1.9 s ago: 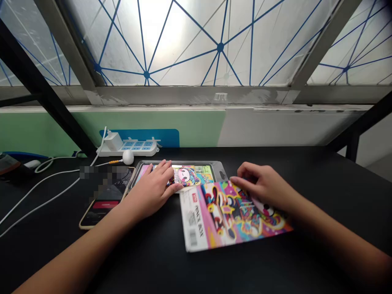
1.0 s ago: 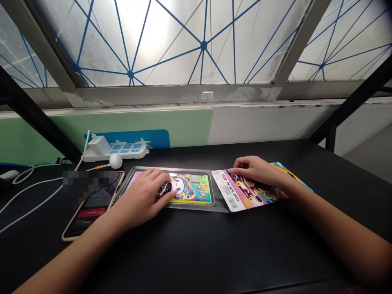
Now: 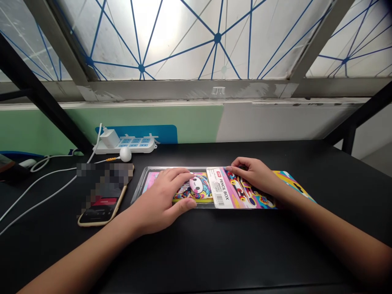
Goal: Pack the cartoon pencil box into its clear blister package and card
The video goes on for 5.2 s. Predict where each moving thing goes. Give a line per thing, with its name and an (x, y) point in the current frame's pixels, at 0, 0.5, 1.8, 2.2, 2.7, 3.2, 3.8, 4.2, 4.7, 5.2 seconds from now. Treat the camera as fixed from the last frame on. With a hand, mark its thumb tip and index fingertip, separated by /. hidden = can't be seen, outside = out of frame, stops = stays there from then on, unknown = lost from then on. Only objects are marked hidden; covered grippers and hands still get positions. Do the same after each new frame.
colorful printed PENCIL BOX backing card: (257, 188) (262, 184) (202, 174) (196, 177) (196, 184) (195, 175) (198, 190) (196, 194) (197, 159) (193, 159)
clear plastic blister shell: (184, 188) (198, 187) (201, 183) (199, 178) (195, 171) (192, 164) (195, 175) (193, 178) (198, 176) (196, 173)
green cartoon pencil box: (184, 186) (196, 185) hidden hidden hidden (189, 164) (193, 173) (193, 176) (196, 175) (196, 173)
left hand: (196, 200)/(196, 178) (161, 163)/(170, 153) (127, 156)/(150, 149) (126, 148)/(145, 146) (179, 180)/(174, 158) (171, 171)/(166, 173) (183, 189)/(177, 165) (180, 190)/(178, 166) (177, 187)/(188, 161) (182, 179)/(183, 154)
right hand: (226, 167)/(232, 174) (238, 167)/(242, 172) (235, 145)/(233, 148) (227, 155)/(224, 150) (226, 165)/(228, 157) (229, 177)/(241, 176) (243, 183)/(234, 184) unknown

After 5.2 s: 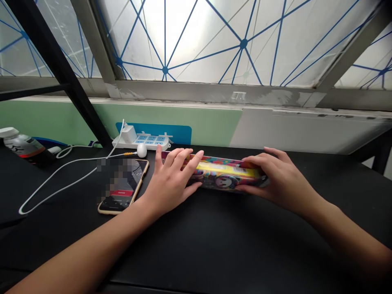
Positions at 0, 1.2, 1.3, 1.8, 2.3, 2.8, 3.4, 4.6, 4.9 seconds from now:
colorful printed PENCIL BOX backing card: (211, 161) (216, 175) (215, 174) (235, 176) (243, 176) (247, 176) (268, 176) (280, 212) (244, 219)
clear plastic blister shell: (213, 176) hidden hidden (187, 178) (187, 177) (187, 176) (201, 176) (215, 170) (219, 171)
green cartoon pencil box: (213, 176) hidden hidden (187, 179) (187, 180) (187, 179) (200, 176) (213, 170) (217, 171)
left hand: (199, 180)/(202, 156) (202, 193)/(194, 165) (202, 193)/(193, 165) (202, 192)/(193, 166) (202, 192)/(193, 166) (202, 192)/(194, 166) (203, 193)/(195, 166) (192, 173)/(194, 159) (199, 184)/(200, 171)
right hand: (240, 186)/(239, 166) (220, 205)/(213, 178) (221, 207)/(213, 178) (248, 192)/(240, 181) (237, 203)/(225, 179) (216, 207)/(206, 177) (220, 197)/(212, 172) (239, 229)/(209, 208) (188, 256)/(177, 220)

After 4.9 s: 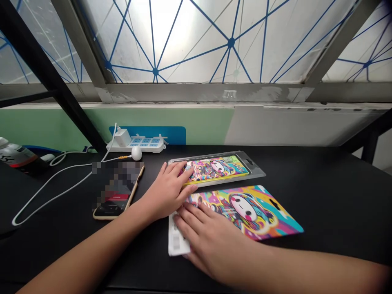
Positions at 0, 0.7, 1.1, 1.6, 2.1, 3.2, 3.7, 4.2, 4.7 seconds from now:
colorful printed PENCIL BOX backing card: (233, 216) (224, 203) (220, 204) (209, 205) stops
clear plastic blister shell: (214, 170) (216, 169) (213, 172) (206, 172) (207, 171) stops
green cartoon pencil box: (211, 170) (213, 170) (208, 172) (203, 172) (204, 172) (213, 215) (219, 217) (220, 213) (212, 210)
left hand: (194, 184)/(195, 170) (185, 183)/(193, 172) (188, 187)/(187, 175) (190, 182)/(189, 169) (189, 179)/(185, 160) (176, 239)/(173, 198) (175, 241)/(159, 186) (176, 227)/(173, 204) (173, 219)/(170, 195)
right hand: (184, 255)/(172, 220) (178, 237)/(168, 208) (182, 224)/(184, 216) (218, 176)/(218, 164) (217, 179)/(221, 163) (246, 234)/(238, 202) (252, 181)/(246, 185) (255, 216)/(247, 195) (238, 197)/(237, 187)

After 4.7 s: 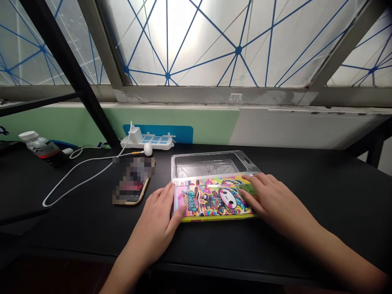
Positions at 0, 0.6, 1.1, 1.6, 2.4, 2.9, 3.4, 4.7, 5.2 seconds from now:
colorful printed PENCIL BOX backing card: (217, 178) (217, 178) (217, 178) (217, 178) (217, 178) (217, 178) (223, 179) (266, 185) (275, 180)
clear plastic blister shell: (213, 164) (213, 164) (213, 164) (213, 164) (213, 164) (213, 164) (205, 162) (207, 178) (206, 179)
green cartoon pencil box: (217, 200) (214, 199) (216, 200) (216, 200) (215, 157) (209, 163) (203, 161) (205, 178) (205, 180)
left hand: (183, 206)/(180, 187) (184, 214)/(173, 177) (178, 209)/(175, 185) (169, 211)/(172, 185) (192, 171)/(186, 149) (191, 172)/(185, 159) (191, 176)/(185, 166) (201, 182)/(195, 179) (198, 186)/(202, 173)
right hand: (241, 190)/(240, 182) (213, 182)/(210, 183) (262, 250)/(240, 217) (261, 210)/(251, 197) (249, 169)/(245, 153) (239, 172)/(233, 160) (235, 221)/(218, 187) (247, 176)/(249, 178) (257, 173)/(259, 176)

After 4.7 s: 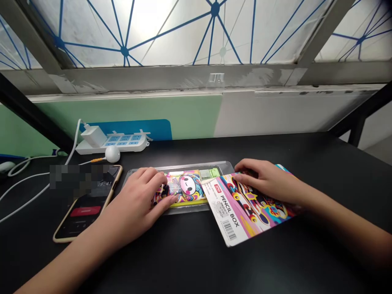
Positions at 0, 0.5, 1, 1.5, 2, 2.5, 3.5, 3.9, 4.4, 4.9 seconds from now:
colorful printed PENCIL BOX backing card: (257, 203) (267, 186) (277, 183) (258, 202) (263, 196) (212, 201) (213, 201) (202, 185) (197, 203) (199, 211)
clear plastic blister shell: (183, 188) (182, 189) (182, 189) (186, 200) (195, 200) (137, 207) (186, 174) (201, 164) (197, 185) (200, 188)
green cartoon pencil box: (181, 187) (182, 189) (182, 188) (185, 200) (193, 199) hidden hidden (198, 165) (195, 186) (195, 188)
left hand: (175, 196)/(169, 190) (172, 199)/(179, 180) (170, 198)/(177, 178) (187, 210)/(194, 184) (137, 171)/(145, 153) (118, 168)/(137, 150) (152, 172)/(148, 164) (133, 162)/(153, 164) (161, 200)/(175, 182) (169, 205)/(177, 172)
right hand: (233, 177)/(236, 177) (244, 170)/(247, 171) (248, 167)/(252, 167) (228, 177)/(233, 180) (239, 185)/(234, 173) (177, 191)/(183, 177) (226, 181)/(230, 177) (238, 174)/(247, 168) (240, 197)/(239, 196) (225, 191)/(222, 167)

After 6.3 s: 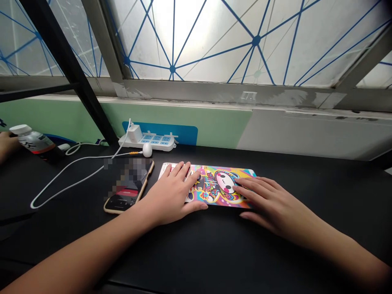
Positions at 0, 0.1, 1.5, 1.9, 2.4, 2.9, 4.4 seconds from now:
colorful printed PENCIL BOX backing card: (211, 185) (211, 185) (253, 189) (266, 191) (310, 201) (244, 231) (218, 218)
clear plastic blister shell: hidden hidden (196, 182) (202, 184) (204, 182) (210, 175) (213, 171)
green cartoon pencil box: hidden hidden (195, 183) (202, 184) (202, 181) (206, 174) (208, 173)
left hand: (208, 204)/(202, 174) (208, 204)/(203, 174) (205, 207)/(196, 169) (215, 211)/(210, 174) (210, 201)/(205, 173) (203, 179)/(206, 166) (194, 178)/(194, 166)
right hand: (242, 211)/(232, 189) (233, 212)/(224, 185) (256, 214)/(242, 184) (238, 209)/(228, 184) (276, 198)/(254, 183) (197, 256)/(183, 232) (209, 184)/(207, 179)

